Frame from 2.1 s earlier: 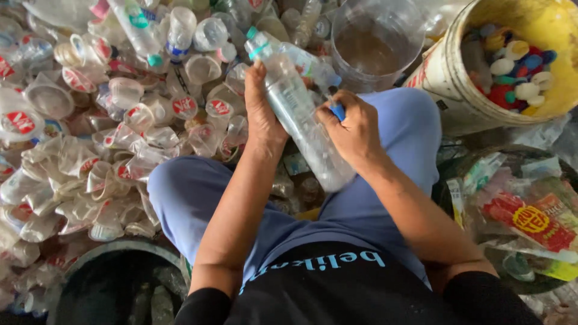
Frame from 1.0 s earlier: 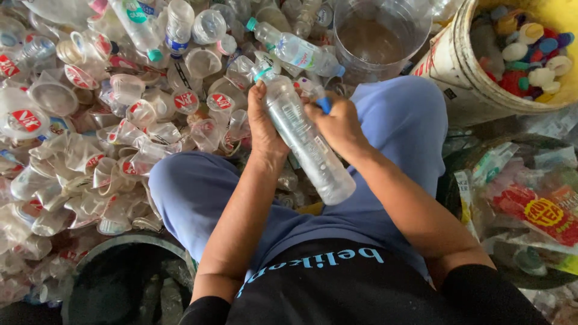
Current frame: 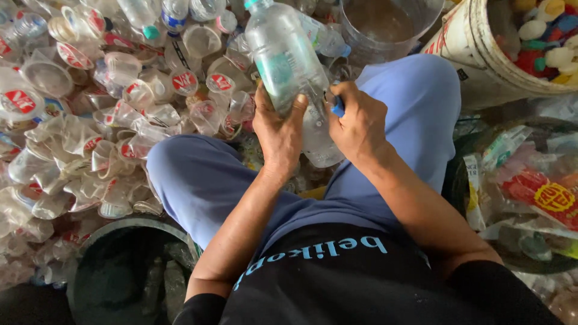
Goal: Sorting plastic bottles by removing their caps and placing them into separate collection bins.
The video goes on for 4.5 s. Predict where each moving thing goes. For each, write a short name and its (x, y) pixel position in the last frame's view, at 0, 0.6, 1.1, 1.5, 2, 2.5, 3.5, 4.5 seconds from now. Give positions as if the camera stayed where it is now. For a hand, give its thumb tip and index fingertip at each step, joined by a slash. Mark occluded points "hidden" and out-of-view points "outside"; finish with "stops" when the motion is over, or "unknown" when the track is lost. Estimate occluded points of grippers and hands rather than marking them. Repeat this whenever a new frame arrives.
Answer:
blue-handled knife: (336, 102) (360, 97) (523, 76) hidden hidden hidden outside (296, 60)
tall clear bottle with teal neck ring: (294, 81) (313, 88) (399, 92) (495, 131) (461, 91) (419, 95) outside hidden
large clear and teal Pristine label: (289, 72) (317, 79) (459, 93) outside (565, 181) hidden hidden hidden
left hand: (307, 95)/(268, 76) (291, 97)/(287, 83) (389, 144)/(386, 103) (479, 166)/(475, 151) (463, 116)/(449, 101) (413, 140)/(414, 112) outside (198, 65)/(189, 61)
right hand: (327, 97)/(333, 93) (340, 88)/(343, 82) (473, 92)/(459, 73) outside (472, 192)/(534, 169) (478, 196)/(492, 205) outside (271, 34)/(290, 33)

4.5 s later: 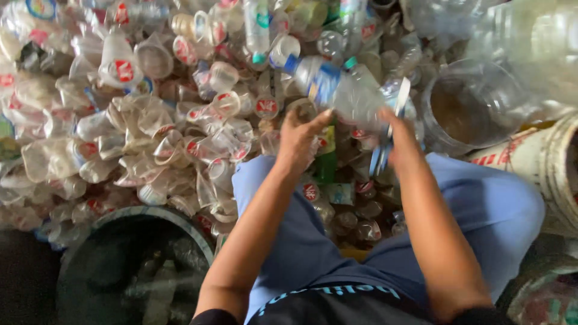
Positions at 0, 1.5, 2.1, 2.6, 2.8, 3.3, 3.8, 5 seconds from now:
blue-handled knife: (387, 135) (445, 177) (437, 174) (434, 199) (423, 190) (444, 187) (464, 185) hidden
clear ribbed bottle with blue neck ring: (339, 90) (395, 160) (383, 173) (380, 173) (379, 175) (383, 183) (392, 193) (390, 194)
blue bottle label: (323, 84) (405, 165) (387, 163) (385, 157) (386, 154) (389, 167) (465, 173) hidden
left hand: (333, 114)/(318, 105) (393, 151)/(393, 124) (356, 130)/(392, 140) (362, 124)/(394, 139) (364, 125)/(392, 139) (377, 151)/(390, 160) (390, 155)/(400, 154) (402, 234)/(398, 183)
right hand: (380, 109)/(388, 112) (438, 185)/(458, 152) (424, 182)/(429, 166) (427, 199)/(431, 161) (417, 198)/(426, 158) (428, 184)/(427, 157) (448, 173)/(448, 175) (472, 267)/(510, 220)

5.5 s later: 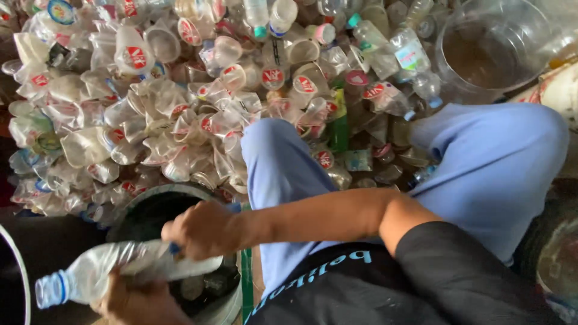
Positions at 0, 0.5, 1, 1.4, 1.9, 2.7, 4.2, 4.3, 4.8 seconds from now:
blue-handled knife: (173, 247) (317, 71) (357, 85) (394, 98) (446, 116) outside (416, 138) (419, 138) (470, 128)
clear ribbed bottle with blue neck ring: (126, 269) (193, 226) hidden hidden hidden hidden hidden hidden hidden
clear waisted bottle with light blue neck: (415, 65) (415, 65) (406, 71) (354, 98) (358, 129) (422, 105) (382, 89) (383, 92) (378, 102)
light blue bottle cap: (434, 103) (434, 103) (410, 120) (377, 150) (425, 120) hidden hidden hidden hidden
white and green bottle label: (409, 53) (409, 53) (403, 51) (345, 62) (325, 128) (460, 142) (412, 133) (410, 132) (417, 128)
left hand: (132, 271)/(112, 270) (162, 221)/(141, 209) (282, 146)/(258, 111) (345, 143)/(326, 78) (358, 147)/(360, 107) (400, 92)/(427, 87) (364, 69)/(369, 71) (366, 69)/(370, 73) (324, 68)/(362, 75)
right hand: (182, 256)/(177, 237) (299, 80)/(312, 67) (397, 65)/(419, 51) (383, 44)/(376, 49) (423, 114)/(422, 114) outside (394, 132)/(409, 132) (393, 135)/(406, 134) (467, 116)/(456, 131)

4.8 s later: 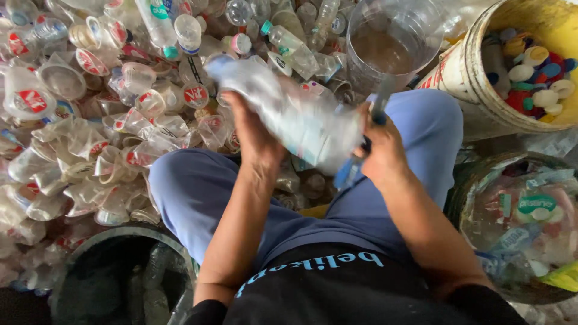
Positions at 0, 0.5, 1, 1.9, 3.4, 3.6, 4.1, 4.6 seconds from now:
blue-handled knife: (372, 122) (348, 149) (323, 175) hidden (518, 92) outside (402, 137) hidden
clear waisted bottle with light blue neck: (284, 113) (290, 83) (241, 145) hidden hidden hidden hidden hidden
small crumpled bottle with teal neck ring: (292, 51) (292, 51) (292, 51) (300, 52) (401, 142) (399, 102) (370, 107) (333, 122)
teal bottle cap: (266, 28) (266, 28) (266, 28) (275, 35) (514, 79) outside hidden hidden
small clear and teal Pristine label: hidden hidden hidden hidden (361, 146) (367, 104) (361, 108) (334, 123)
left hand: (224, 89)/(272, 84) (239, 67)/(274, 55) (237, 153)/(241, 129) (128, 265)/(85, 272) (365, 106)/(402, 132) (353, 67)/(411, 66) (304, 54)/(356, 61) (295, 61)/(322, 73)

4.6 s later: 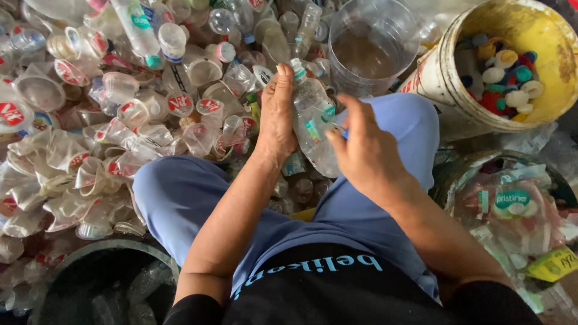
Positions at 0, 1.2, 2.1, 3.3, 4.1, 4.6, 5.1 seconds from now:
blue-handled knife: hidden (353, 103) (401, 187) hidden (313, 94) (354, 92) (547, 69)
small crumpled bottle with teal neck ring: (316, 122) (309, 133) (295, 173) hidden hidden hidden hidden
small clear and teal Pristine label: (318, 125) (319, 114) hidden hidden (571, 202) stops
small clear bottle with dark blue neck ring: hidden hidden hidden (221, 50) (277, 122) (308, 141) (335, 99)
dark blue bottle cap: hidden hidden hidden (193, 67) (300, 97) (340, 97) hidden
narrow dark blue bottle label: hidden hidden hidden hidden (284, 129) (314, 132) (335, 94)
left hand: (279, 65)/(306, 76) (248, 77)/(283, 82) (247, 168)/(254, 126) (117, 235)/(84, 235) (298, 138)/(274, 98) (325, 153)/(329, 123) (339, 100)/(345, 80)
right hand: (333, 132)/(345, 98) (332, 119)/(333, 108) (386, 209)/(377, 168) (215, 61)/(216, 38) (302, 106)/(301, 88) (344, 101)/(335, 88) (518, 80)/(548, 72)

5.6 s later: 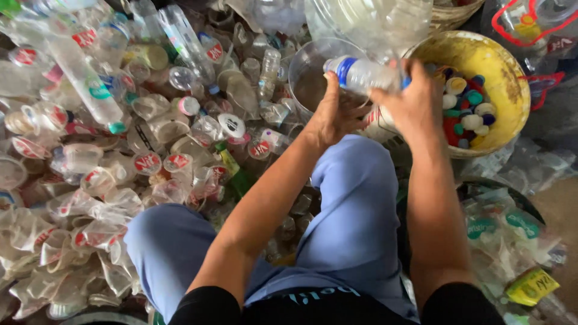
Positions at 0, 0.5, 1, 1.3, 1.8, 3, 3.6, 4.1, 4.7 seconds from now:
blue-handled knife: (405, 79) (404, 53) (369, 98) (326, 154) (268, 179) (266, 160) (510, 214) (419, 203) (280, 201)
small clear bottle with dark blue neck ring: (366, 77) (384, 62) (313, 84) (247, 136) (224, 158) (243, 185) (377, 155) (353, 170) (231, 209)
narrow dark blue bottle label: (348, 71) (363, 64) (291, 78) (220, 137) (208, 172) (223, 192) (470, 222) (456, 234) (433, 252)
left hand: (328, 74)/(358, 86) (259, 131)/(269, 134) (227, 107)/(265, 101) (172, 117)/(213, 103) (169, 137)/(198, 130) (178, 145)/(225, 144) (315, 109)/(354, 108) (325, 138)/(332, 131) (239, 224)/(209, 196)
right hand: (374, 91)/(394, 72) (382, 70)/(398, 45) (335, 108)/(350, 85) (297, 170)/(304, 132) (265, 183)/(254, 150) (253, 184)/(261, 159) (480, 209)/(497, 213) (400, 198)/(409, 193) (260, 230)/(266, 196)

